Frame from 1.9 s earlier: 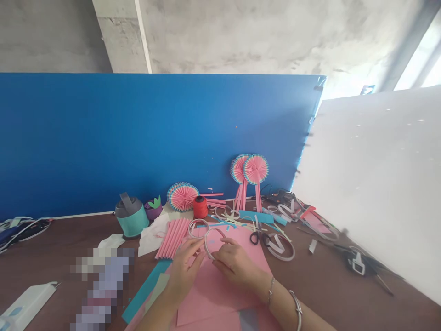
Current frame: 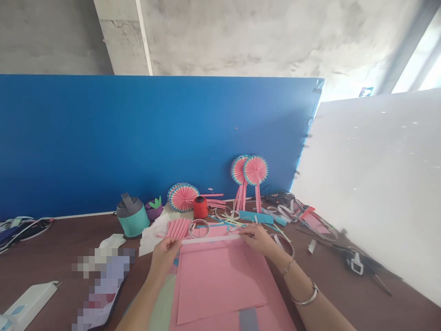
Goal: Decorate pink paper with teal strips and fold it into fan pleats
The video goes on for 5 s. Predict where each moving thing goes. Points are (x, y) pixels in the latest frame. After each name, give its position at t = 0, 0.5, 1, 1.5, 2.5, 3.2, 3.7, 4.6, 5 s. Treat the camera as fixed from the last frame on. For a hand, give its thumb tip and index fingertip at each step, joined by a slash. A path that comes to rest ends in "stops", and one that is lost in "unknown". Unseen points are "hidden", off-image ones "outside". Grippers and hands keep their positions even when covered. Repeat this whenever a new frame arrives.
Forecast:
white double-sided tape roll: (245, 234) (249, 231) (253, 224) (256, 221) (258, 225) stops
white tape strip with backing: (210, 239) (210, 235) (208, 235) (209, 246) (209, 247) (208, 241) (211, 249) stops
left hand: (182, 239)/(181, 245) (182, 237)/(181, 241) (181, 245)/(184, 245) (170, 241)/(173, 239) (187, 246)/(188, 248) (181, 242)/(182, 246) (181, 252)/(185, 257) (179, 255)/(184, 259) (180, 256)/(184, 260)
right hand: (243, 235)/(238, 240) (242, 229)/(241, 239) (244, 222)/(245, 233) (248, 222)/(244, 216) (234, 239)/(224, 226) (234, 239)/(234, 242) (239, 246)/(233, 234) stops

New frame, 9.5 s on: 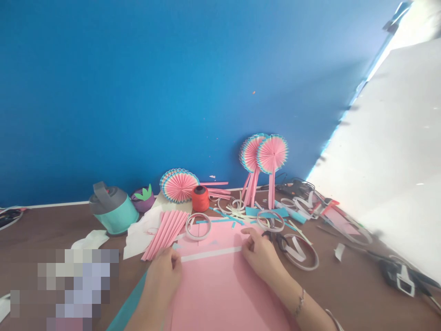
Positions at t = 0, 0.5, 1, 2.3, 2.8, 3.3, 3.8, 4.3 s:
white tape strip with backing: (212, 253) (211, 254) (213, 251) (212, 246) (215, 240) (215, 234) (261, 260) (262, 260)
pink paper sheet: (215, 294) (215, 294) (217, 294) (221, 303) (222, 289) (225, 294) (252, 318) (254, 320)
left hand: (172, 260)/(177, 266) (172, 259)/(176, 266) (172, 260)/(177, 263) (188, 254)/(178, 265) (179, 249)/(184, 266) (186, 248)/(178, 260) (216, 269)/(212, 272) (216, 270)/(215, 275)
right hand: (250, 249)/(241, 235) (251, 251)/(240, 234) (259, 248)/(249, 230) (245, 240)/(245, 243) (251, 233)/(243, 226) (261, 221)/(254, 215) (223, 269)/(214, 272) (223, 268)/(216, 273)

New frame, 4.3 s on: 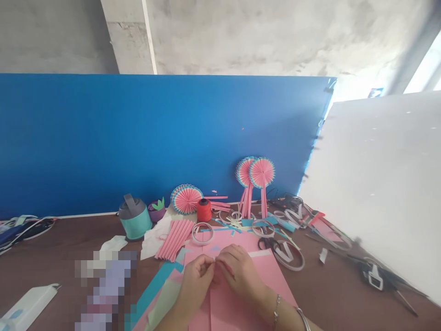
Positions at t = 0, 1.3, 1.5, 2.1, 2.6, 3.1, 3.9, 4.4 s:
white tape strip with backing: (254, 255) (302, 230) hidden hidden hidden hidden hidden hidden
pink paper sheet: (246, 297) (226, 292) (227, 293) (226, 292) (226, 292) (226, 292) (226, 297) (225, 304)
long teal paper strip: (221, 229) (221, 229) (221, 229) (221, 229) (218, 228) (218, 228) (218, 222) (213, 261)
left hand: (218, 263)/(217, 269) (192, 258)/(188, 265) (192, 264)/(190, 265) (192, 269)/(194, 256) (194, 275)/(198, 257) (195, 275)/(199, 258) (200, 261)/(199, 255) (203, 257)/(201, 258)
right hand: (223, 262)/(218, 267) (312, 225)/(309, 224) (299, 223)/(303, 216) (224, 230)/(221, 231) (222, 228)/(220, 229) (221, 225)/(219, 225) (228, 230)/(223, 231) (230, 260)/(226, 267)

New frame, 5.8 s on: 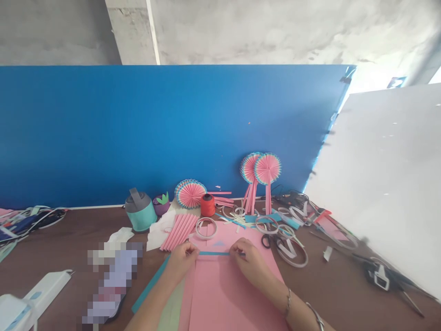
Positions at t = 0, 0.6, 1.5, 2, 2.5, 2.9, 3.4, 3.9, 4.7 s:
left hand: (198, 250)/(195, 258) (195, 257)/(195, 262) (195, 257)/(195, 262) (194, 258)/(195, 263) (194, 258)/(196, 262) (194, 258)/(196, 262) (191, 258)/(195, 255) (203, 257)/(211, 258) (211, 276)/(221, 263)

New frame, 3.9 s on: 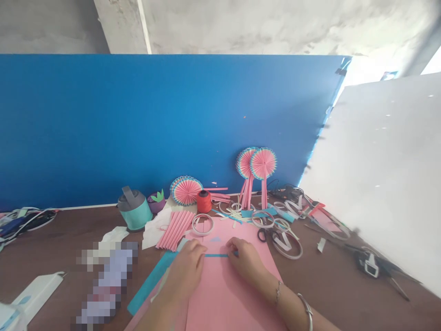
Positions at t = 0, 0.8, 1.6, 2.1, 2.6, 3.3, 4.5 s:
long teal paper strip: (215, 256) (220, 256) (218, 256) (216, 257) (216, 257) (214, 257) (207, 262)
short teal paper strip: hidden (235, 220) (235, 220) (235, 220) (235, 218) (230, 222) (233, 249)
left hand: (200, 254)/(208, 254) (208, 271)/(217, 258) (209, 270)/(216, 268) (205, 270)/(209, 274) (202, 269)/(209, 264) (198, 266)/(206, 272) (209, 284)/(228, 278)
right hand: (237, 256)/(227, 251) (236, 257)/(227, 249) (239, 250)/(232, 251) (250, 241)/(245, 243) (239, 220)/(237, 220) (250, 233)/(249, 236) (241, 246)/(244, 249)

